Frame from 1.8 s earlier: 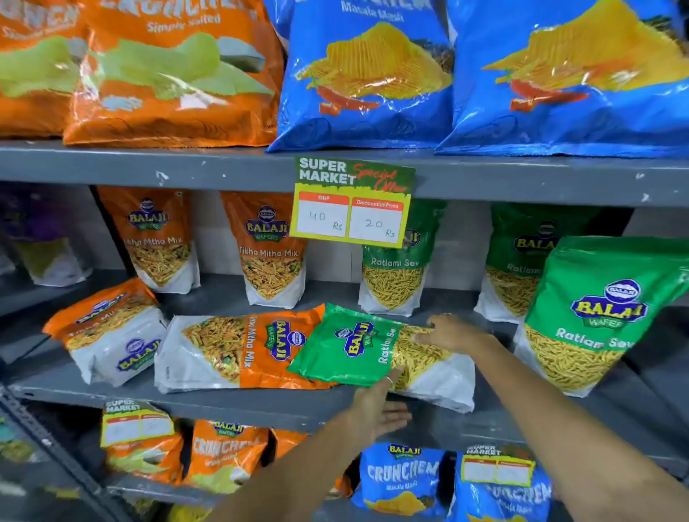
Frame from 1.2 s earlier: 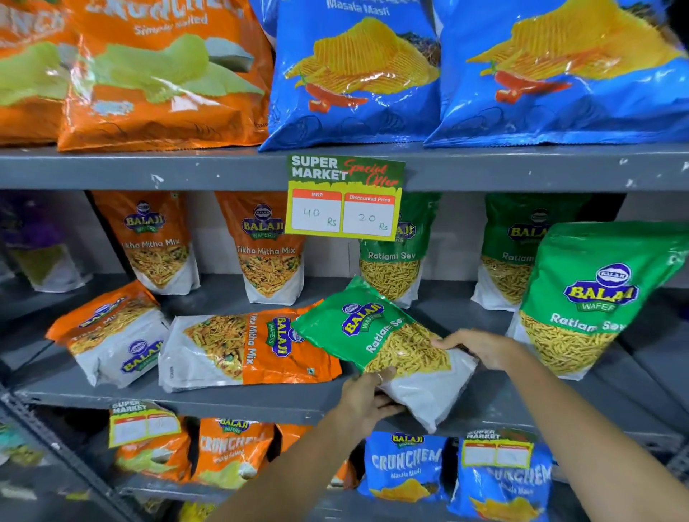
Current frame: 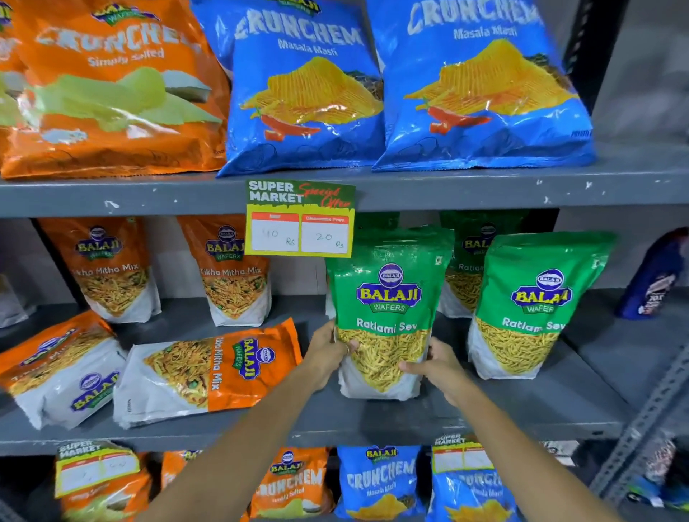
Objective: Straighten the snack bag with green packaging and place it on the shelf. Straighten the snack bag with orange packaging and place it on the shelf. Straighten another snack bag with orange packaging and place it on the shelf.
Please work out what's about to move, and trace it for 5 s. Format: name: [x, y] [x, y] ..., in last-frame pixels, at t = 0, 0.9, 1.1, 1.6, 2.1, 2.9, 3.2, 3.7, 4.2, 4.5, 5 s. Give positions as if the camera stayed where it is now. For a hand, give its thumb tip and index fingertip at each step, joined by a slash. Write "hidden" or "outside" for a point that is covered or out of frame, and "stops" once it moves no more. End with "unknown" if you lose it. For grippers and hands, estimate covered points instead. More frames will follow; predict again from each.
orange Tikha Mitha Mix snack bag: [210, 372] [210, 372] [208, 374] [203, 377] [195, 398] [194, 336] [214, 318] [217, 321] [221, 318] stops
orange Tikha Mitha Mix snack bag: [60, 368] [60, 368] [60, 368] [60, 368] [60, 368] [60, 368] [60, 368] [60, 368] [60, 368] [65, 368] [84, 369]
left hand: [355, 347]/[356, 327] [229, 319]/[233, 315] [190, 332]/[195, 329] [183, 357]/[178, 340] [194, 406]/[171, 416] [195, 381]/[188, 367] [209, 359]/[203, 341] [194, 362]/[180, 348] [49, 382]/[34, 372] [13, 388]/[1, 381] [52, 379]/[47, 397]
right hand: [397, 369]/[403, 346] [347, 365]/[350, 352] [288, 378]/[288, 370] [219, 391]/[255, 392] [222, 405]/[242, 407] [226, 365]/[238, 344] [239, 349]/[253, 326] [250, 346]/[269, 324] [159, 360]/[160, 345] [110, 356]/[111, 343] [94, 351]/[121, 357]

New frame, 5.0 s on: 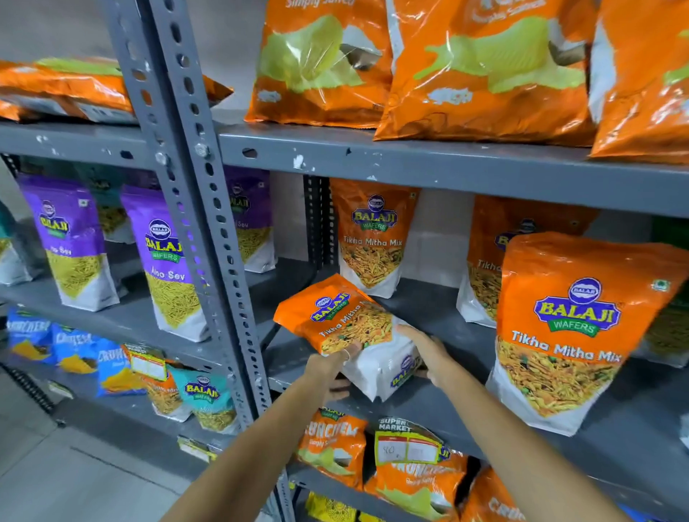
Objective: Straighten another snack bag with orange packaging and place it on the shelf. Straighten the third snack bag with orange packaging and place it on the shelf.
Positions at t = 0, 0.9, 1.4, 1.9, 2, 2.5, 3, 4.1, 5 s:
orange Tikha Mitha Mix snack bag: [571, 334] [571, 334] [571, 334] [571, 334] [571, 334] [571, 334] [571, 334] [553, 327] [534, 316]
orange Tikha Mitha Mix snack bag: [350, 334] [394, 346] [404, 317] [384, 304] [376, 296] [354, 274] [534, 340] stops
left hand: [360, 345]/[335, 356] [361, 398]/[351, 358] [360, 365]/[356, 325] [345, 358]/[343, 341] [339, 353]/[338, 339] [338, 340]/[331, 328] [413, 383]/[388, 366] [510, 405]/[490, 386] [496, 398]/[474, 370]
right hand: [392, 327]/[399, 335] [409, 414]/[415, 380] [404, 385]/[417, 354] [381, 373]/[395, 350] [376, 368]/[388, 345] [375, 356]/[388, 338] [504, 394]/[506, 384] [552, 421]/[572, 400] [569, 410]/[583, 400]

